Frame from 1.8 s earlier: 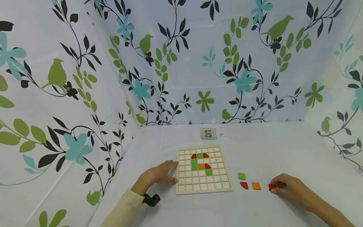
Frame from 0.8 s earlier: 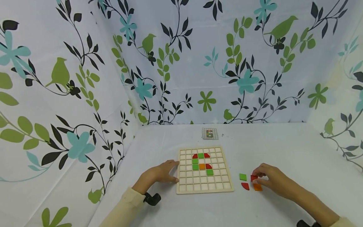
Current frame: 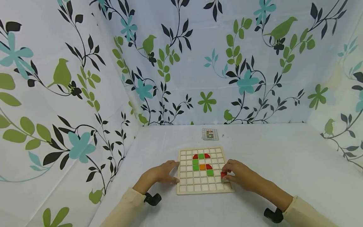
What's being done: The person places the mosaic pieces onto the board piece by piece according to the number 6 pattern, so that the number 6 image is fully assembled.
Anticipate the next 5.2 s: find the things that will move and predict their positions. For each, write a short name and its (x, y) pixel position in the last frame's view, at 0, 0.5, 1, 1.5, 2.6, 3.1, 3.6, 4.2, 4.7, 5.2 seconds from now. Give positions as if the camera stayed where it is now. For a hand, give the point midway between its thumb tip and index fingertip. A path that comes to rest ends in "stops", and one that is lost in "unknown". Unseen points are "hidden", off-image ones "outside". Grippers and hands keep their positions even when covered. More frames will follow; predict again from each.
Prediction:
red quarter-circle tile: (223, 176) (215, 178) (212, 179) stops
right hand: (219, 177) (210, 179) (209, 181) (208, 181) (215, 172) (238, 167) (253, 180) (255, 189) stops

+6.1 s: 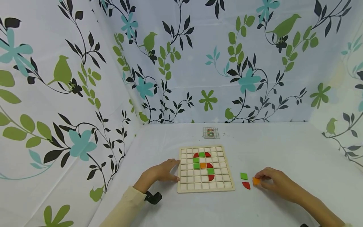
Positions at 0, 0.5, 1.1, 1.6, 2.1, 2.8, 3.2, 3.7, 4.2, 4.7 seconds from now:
orange square tile: (256, 181) (245, 172) (220, 172) (208, 177) (205, 178) stops
right hand: (252, 181) (240, 174) (216, 173) (203, 178) (201, 179) (201, 180) (200, 180) (212, 167) (231, 171) (243, 184)

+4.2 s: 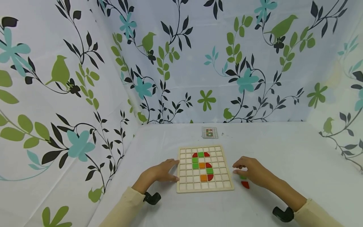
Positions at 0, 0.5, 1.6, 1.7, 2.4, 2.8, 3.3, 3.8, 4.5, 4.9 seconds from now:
red quarter-circle tile: (246, 184) (246, 184) (245, 184) (245, 184) (238, 181) (227, 177) (209, 175) (198, 177) stops
right hand: (230, 171) (242, 183) (241, 186) (241, 186) (234, 183) (222, 178) (205, 176) (195, 179) (193, 181) (192, 181)

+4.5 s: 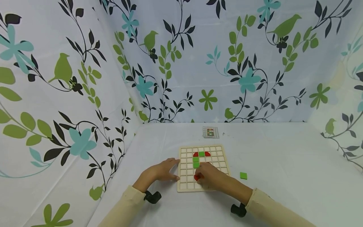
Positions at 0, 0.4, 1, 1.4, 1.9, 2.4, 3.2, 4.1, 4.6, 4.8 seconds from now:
right hand: (194, 180) (193, 180) (193, 180) (193, 179) (193, 179) (194, 176) (224, 161) (241, 174) stops

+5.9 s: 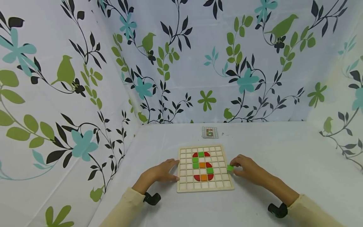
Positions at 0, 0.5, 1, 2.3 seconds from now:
green square tile: (230, 168) (213, 168) (202, 171) (196, 171)
right hand: (228, 169) (210, 169) (198, 171) (193, 173)

